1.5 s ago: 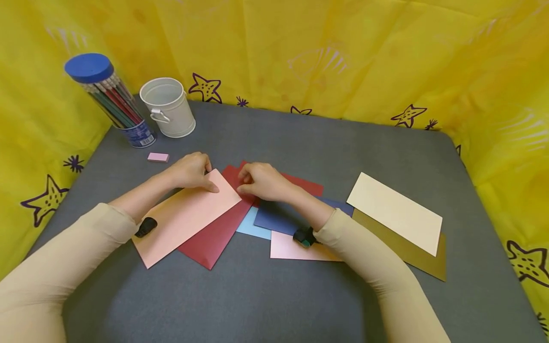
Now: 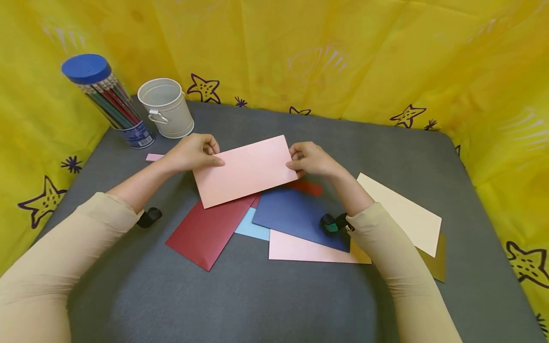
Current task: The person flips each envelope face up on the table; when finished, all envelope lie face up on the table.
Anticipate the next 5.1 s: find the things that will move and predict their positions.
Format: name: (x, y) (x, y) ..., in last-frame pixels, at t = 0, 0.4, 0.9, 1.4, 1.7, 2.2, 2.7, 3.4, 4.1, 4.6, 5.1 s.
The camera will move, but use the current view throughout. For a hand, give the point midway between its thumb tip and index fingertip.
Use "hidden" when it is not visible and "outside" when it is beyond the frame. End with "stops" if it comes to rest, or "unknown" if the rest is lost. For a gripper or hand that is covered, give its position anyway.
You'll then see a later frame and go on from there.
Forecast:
peach-pink envelope: (246, 171) (269, 157) (286, 140) (294, 127) (297, 124) (296, 119) (296, 123) stops
left hand: (215, 158) (222, 147) (240, 137) (249, 121) (251, 118) (253, 113) (253, 116) (252, 127) (255, 126) (257, 122) (278, 148)
right hand: (283, 163) (307, 155) (323, 144) (331, 130) (333, 129) (338, 122) (332, 126) (329, 135) (330, 136) (333, 134) (320, 145)

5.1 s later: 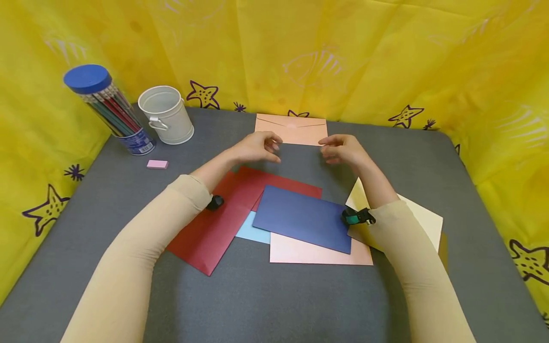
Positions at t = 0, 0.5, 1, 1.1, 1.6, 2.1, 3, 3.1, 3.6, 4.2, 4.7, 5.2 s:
navy blue envelope: (303, 218) (303, 218) (303, 219) (303, 219) (304, 218) (303, 214) (300, 192) (302, 186) (303, 157) (300, 139) (300, 134) (299, 133)
left hand: (276, 151) (270, 188) (268, 198) (267, 198) (266, 197) (266, 191) (253, 172) (254, 169) (254, 146) (251, 131) (252, 128) (252, 125)
right hand: (319, 148) (323, 194) (327, 210) (327, 211) (329, 208) (329, 206) (328, 184) (330, 179) (337, 150) (344, 147) (343, 138) (340, 134)

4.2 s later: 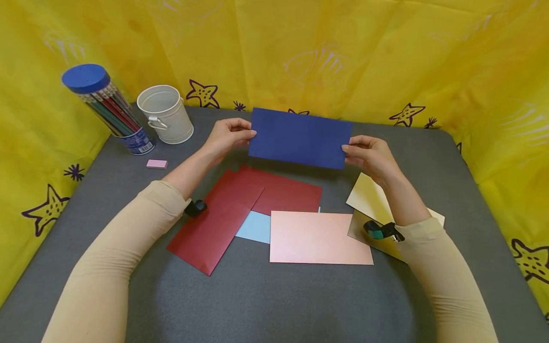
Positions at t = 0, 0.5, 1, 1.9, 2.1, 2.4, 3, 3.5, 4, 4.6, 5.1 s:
left hand: (251, 130) (252, 127) (252, 124) (250, 136) (250, 139) (251, 139) (250, 137) (243, 148) (243, 167) (243, 169) (242, 172)
right hand: (344, 146) (343, 137) (340, 133) (331, 143) (329, 147) (328, 148) (327, 145) (326, 157) (317, 186) (315, 193) (315, 194)

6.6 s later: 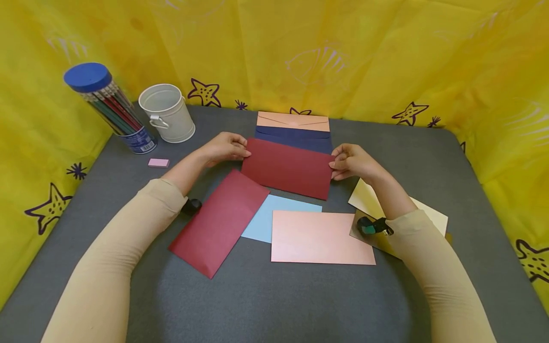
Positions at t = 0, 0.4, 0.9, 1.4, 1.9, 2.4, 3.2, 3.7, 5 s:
dark red envelope: (287, 169) (290, 155) (296, 136) (298, 133) (298, 134) (296, 146) (293, 155) stops
left hand: (245, 151) (246, 140) (246, 126) (246, 126) (250, 131) (251, 141) (250, 151) (250, 151) (248, 188)
right hand: (329, 161) (334, 147) (344, 133) (343, 133) (342, 135) (335, 146) (329, 159) (328, 159) (269, 181)

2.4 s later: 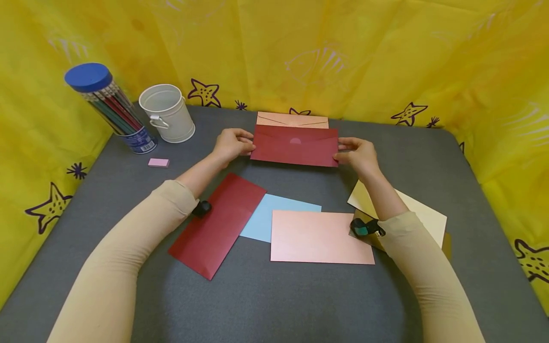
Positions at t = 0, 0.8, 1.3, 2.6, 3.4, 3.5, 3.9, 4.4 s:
dark red envelope: (218, 224) (218, 224) (218, 224) (218, 224) (217, 225) (217, 224) (228, 215) (250, 191)
left hand: (250, 141) (250, 151) (250, 151) (247, 188) (241, 191) (242, 190) (253, 179) (253, 167)
right hand: (334, 146) (328, 159) (327, 159) (269, 181) (258, 195) (257, 193) (265, 185) (290, 172)

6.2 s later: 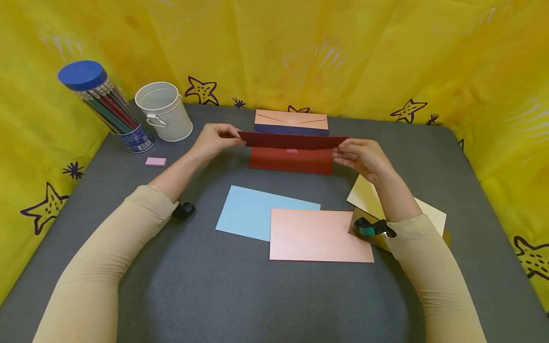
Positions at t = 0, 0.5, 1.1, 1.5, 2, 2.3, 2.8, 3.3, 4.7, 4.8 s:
dark red envelope: (292, 141) (292, 154) (289, 163) stops
cream envelope: (371, 200) (371, 200) (371, 200) (371, 200) (371, 200) (371, 200) (371, 200) (371, 200) (392, 208) (392, 211)
left hand: (240, 139) (244, 144) (243, 151) (247, 157) (247, 158) (246, 158) (247, 153) (280, 152) (352, 194) (352, 194)
right hand: (336, 145) (333, 149) (329, 160) (329, 164) (328, 163) (328, 163) (329, 160) (347, 159) (374, 185) (373, 187)

